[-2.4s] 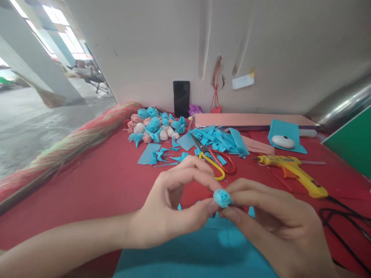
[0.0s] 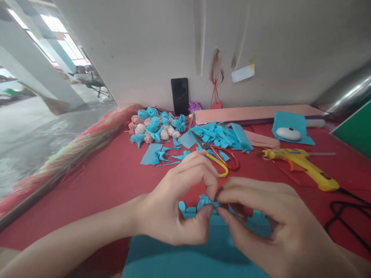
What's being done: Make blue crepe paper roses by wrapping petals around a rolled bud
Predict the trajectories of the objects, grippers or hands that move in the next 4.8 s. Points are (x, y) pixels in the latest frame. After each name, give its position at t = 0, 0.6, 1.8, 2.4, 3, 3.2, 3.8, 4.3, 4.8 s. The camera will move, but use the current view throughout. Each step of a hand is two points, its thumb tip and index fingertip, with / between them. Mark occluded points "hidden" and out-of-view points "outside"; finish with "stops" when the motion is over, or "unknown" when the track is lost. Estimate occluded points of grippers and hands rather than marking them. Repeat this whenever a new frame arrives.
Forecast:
blue crepe paper rose bud: (206, 202) (207, 195) (211, 194) (211, 195) (216, 190) (222, 200) (217, 233) stops
left hand: (207, 208)/(214, 207) (206, 202)/(210, 201) (206, 202)/(214, 199) (208, 201)/(214, 201) (218, 202)/(221, 192) (213, 192)/(224, 192) (222, 226)/(209, 226) (228, 239)/(208, 232) (241, 229)/(207, 235)
right hand: (224, 204)/(213, 212) (224, 198)/(216, 206) (220, 198)/(217, 216) (224, 202)/(216, 211) (220, 204)/(217, 229) (222, 211)/(216, 229) (224, 240)/(221, 258) (222, 244)/(219, 266) (220, 243)/(218, 270)

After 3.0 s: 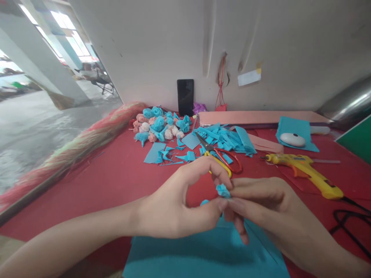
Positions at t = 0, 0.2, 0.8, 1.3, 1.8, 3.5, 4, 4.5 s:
blue crepe paper rose bud: (223, 191) (229, 201) (225, 233) (225, 237) (224, 235) (229, 189) (227, 191) (232, 194)
left hand: (224, 203)/(228, 194) (221, 193)/(232, 193) (230, 226)/(217, 226) (236, 240)/(217, 232) (253, 229)/(215, 235) unknown
right hand: (225, 205)/(223, 230) (229, 212)/(224, 230) (231, 241)/(228, 258) (228, 245)/(226, 266) (227, 243)/(225, 270) (221, 203)/(232, 231) (220, 203)/(241, 245) (223, 207)/(236, 243)

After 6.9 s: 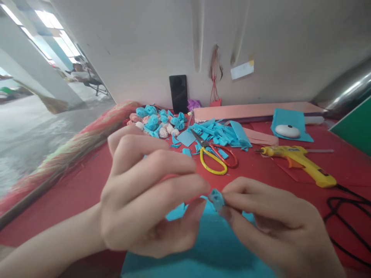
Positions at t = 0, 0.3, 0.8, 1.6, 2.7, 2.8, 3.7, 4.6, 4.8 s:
blue crepe paper rose bud: (217, 199) (218, 206) (217, 214) (214, 218) (211, 234) (212, 234) (212, 234) (208, 230) (207, 230)
left hand: (200, 197)/(204, 200) (208, 206)/(221, 195) (208, 210)/(219, 200) (210, 195)/(219, 212) (212, 229)/(208, 233) (214, 229)/(206, 234) (215, 231)/(207, 232) (216, 225)/(208, 226) (213, 223)/(207, 226)
right hand: (220, 208)/(216, 224) (226, 211)/(217, 222) (226, 221)/(214, 229) (226, 202)/(217, 221) (220, 213)/(206, 231) (220, 214)/(208, 232) (220, 212)/(215, 234) (218, 211)/(212, 233) (216, 211)/(209, 230)

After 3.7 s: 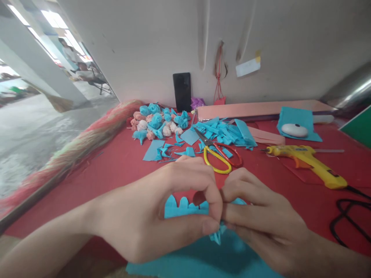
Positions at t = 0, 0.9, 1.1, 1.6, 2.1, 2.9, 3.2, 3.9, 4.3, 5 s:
blue crepe paper rose bud: (218, 233) (214, 229) (213, 229) (214, 230) (215, 227) (211, 231) (214, 224) (207, 224) (208, 225) (208, 219)
left hand: (222, 230)/(214, 231) (222, 225)/(214, 225) (220, 222)/(213, 225) (220, 228)/(212, 236) (221, 212)/(211, 229) (224, 214)/(222, 248) (220, 202)/(219, 220) (224, 213)/(207, 221) (226, 215)/(213, 226) (227, 207)/(215, 215)
right hand: (226, 211)/(221, 233) (224, 210)/(218, 232) (222, 210)/(214, 229) (222, 211)/(212, 234) (222, 212)/(217, 235) (220, 216)/(222, 248) (217, 214)/(222, 239) (212, 220)/(213, 249) (213, 220)/(216, 250) (213, 221)/(217, 252)

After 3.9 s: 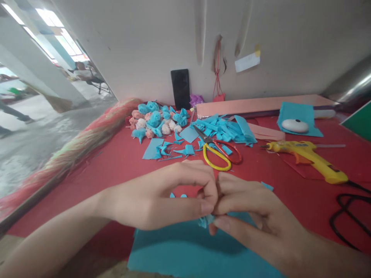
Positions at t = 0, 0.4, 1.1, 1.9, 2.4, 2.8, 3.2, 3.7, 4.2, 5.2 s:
blue crepe paper rose bud: (206, 221) (207, 222) (207, 216) (223, 182) (227, 178) (224, 175) (226, 175) (227, 181) (228, 194) (237, 212)
left hand: (223, 210)/(205, 218) (224, 211)/(211, 222) (225, 203)/(213, 212) (223, 198)/(231, 175) (227, 185)/(245, 175) (235, 183)/(257, 175) (228, 176)/(249, 174) (231, 185)/(258, 181) (236, 200)/(270, 187) (241, 214)/(232, 216)
right hand: (211, 217)/(212, 246) (212, 216)/(215, 246) (212, 218)/(216, 249) (223, 193)/(230, 213) (217, 188)/(217, 207) (214, 183)/(203, 182) (215, 185)/(205, 176) (212, 190)/(203, 187) (214, 201)/(208, 203) (232, 216)/(223, 197)

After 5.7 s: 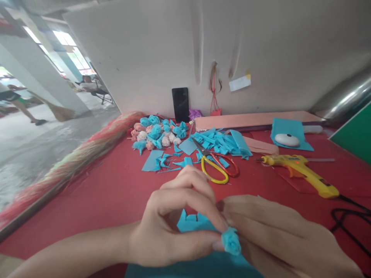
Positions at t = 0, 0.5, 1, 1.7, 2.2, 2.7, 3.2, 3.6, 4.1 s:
blue crepe paper rose bud: (231, 241) (220, 228) (208, 216) (202, 216) (204, 217) (205, 213) (204, 216) (206, 213) (208, 203)
left hand: (239, 250)/(223, 242) (233, 228)/(226, 226) (209, 219)/(214, 218) (197, 230)/(211, 227) (197, 225)/(212, 225) (201, 216)/(210, 215) (203, 224)/(213, 224) (202, 218)/(211, 217) (208, 209)/(210, 209)

